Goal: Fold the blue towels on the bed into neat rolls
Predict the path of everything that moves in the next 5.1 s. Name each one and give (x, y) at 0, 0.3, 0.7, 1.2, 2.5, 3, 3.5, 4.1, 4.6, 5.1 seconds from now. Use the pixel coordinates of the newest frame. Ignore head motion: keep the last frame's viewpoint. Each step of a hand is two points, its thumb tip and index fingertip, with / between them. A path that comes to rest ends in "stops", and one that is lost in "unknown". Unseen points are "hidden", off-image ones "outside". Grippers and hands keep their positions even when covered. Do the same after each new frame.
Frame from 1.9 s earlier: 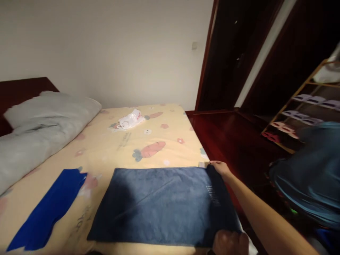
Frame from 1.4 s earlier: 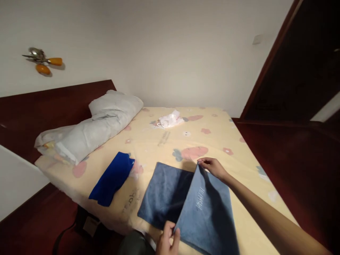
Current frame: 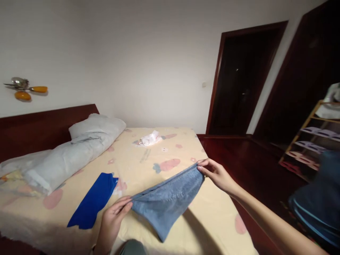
gray-blue towel with white lettering: (168, 200) (200, 229) (195, 219) (193, 218) (181, 203) (182, 206) (183, 208) (182, 206) (183, 205) (182, 203)
left hand: (131, 204)/(131, 201) (144, 189)/(143, 183) (146, 196)/(144, 192) (141, 190)/(140, 187) (156, 218)/(154, 226) (154, 223)/(154, 226) (154, 229)/(157, 229) (160, 236)/(167, 230) (158, 227)/(159, 225) (157, 218)/(157, 218)
right hand: (199, 168)/(199, 168) (243, 187)/(240, 186) (245, 198)/(244, 199) (245, 200)/(244, 200) unknown

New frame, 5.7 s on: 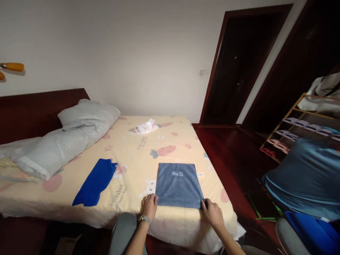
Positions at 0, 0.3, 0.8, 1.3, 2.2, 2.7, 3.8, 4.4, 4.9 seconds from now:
left hand: (156, 197)/(157, 198) (156, 196)/(156, 196) (165, 201)/(168, 198) (174, 210)/(176, 197) (166, 212)/(168, 199) (167, 208)/(167, 195) (154, 205)/(162, 198) (156, 191)/(156, 187) (156, 193)/(157, 191)
right hand: (202, 200)/(204, 202) (203, 198)/(205, 201) (199, 202)/(198, 196) (189, 213)/(183, 200) (181, 209)/(177, 195) (181, 209)/(178, 197) (203, 208)/(199, 200) (204, 195)/(204, 195) (205, 197)/(204, 197)

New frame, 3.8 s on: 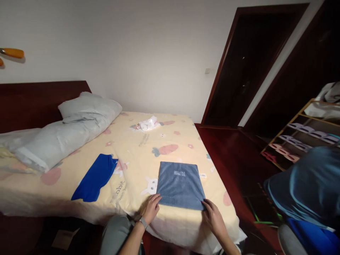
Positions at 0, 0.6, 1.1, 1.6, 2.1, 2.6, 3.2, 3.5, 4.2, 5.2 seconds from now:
left hand: (156, 205)/(163, 197) (157, 190)/(157, 186) (157, 192)/(159, 191) (179, 209)/(183, 198) (176, 204)/(179, 193) (169, 203)/(171, 190) (161, 194)/(164, 186) (160, 189)/(161, 186) (156, 199)/(163, 197) (157, 189)/(159, 185)
right hand: (205, 210)/(202, 202) (207, 198)/(206, 197) (208, 200)/(207, 199) (204, 199)/(207, 196) (189, 207)/(187, 194) (201, 208)/(196, 195) (203, 200)/(201, 196) (207, 200)/(206, 198) (211, 207)/(203, 199) (207, 197)/(206, 192)

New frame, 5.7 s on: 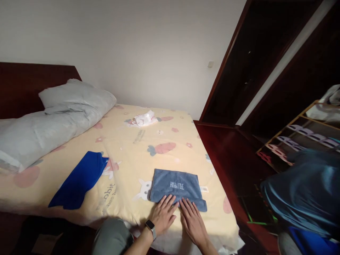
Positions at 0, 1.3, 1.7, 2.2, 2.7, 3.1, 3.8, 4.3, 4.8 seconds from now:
left hand: (176, 216)/(181, 203) (152, 200)/(155, 194) (154, 193)/(154, 188) (152, 189)/(153, 186) (152, 191)/(153, 185) (170, 199)/(175, 189) (169, 196)/(167, 183) (157, 199)/(167, 187) (155, 185)/(158, 183)
right hand: (183, 215)/(178, 201) (204, 208)/(203, 202) (203, 201)/(200, 201) (202, 197)/(200, 200) (200, 199)/(202, 197) (185, 204)/(183, 192) (193, 200)/(193, 187) (197, 202)/(192, 190) (198, 190)/(198, 188)

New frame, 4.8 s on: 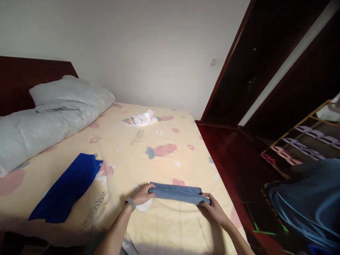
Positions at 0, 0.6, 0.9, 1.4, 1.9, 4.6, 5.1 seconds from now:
gray-blue towel with white lettering: (178, 193) (176, 188) (177, 187) (177, 188) (179, 189) (195, 157) (195, 157)
bright royal blue towel: (67, 188) (67, 188) (67, 188) (67, 188) (67, 188) (67, 187) outside
left hand: (153, 193)/(157, 191) (155, 184)/(150, 185) (155, 179)/(152, 183) (153, 181)/(150, 180) (170, 194)/(172, 181) (65, 212)/(70, 208) unknown
right hand: (202, 201)/(202, 197) (198, 187)/(204, 192) (200, 185)/(200, 191) (202, 185)/(206, 188) (172, 197)/(170, 182) unknown

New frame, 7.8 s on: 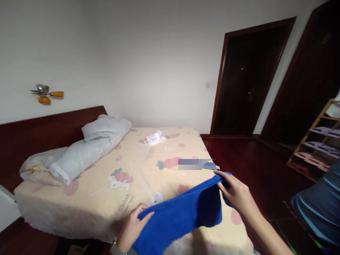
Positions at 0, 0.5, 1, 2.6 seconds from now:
bright royal blue towel: (180, 216) (191, 216) (187, 225) (187, 209)
left hand: (152, 212)/(150, 213) (131, 212)/(126, 217) (135, 190)/(127, 194) (137, 204)/(141, 202)
right hand: (219, 180)/(214, 172) (244, 206)/(252, 211) (238, 208)/(248, 210) (248, 221)/(247, 223)

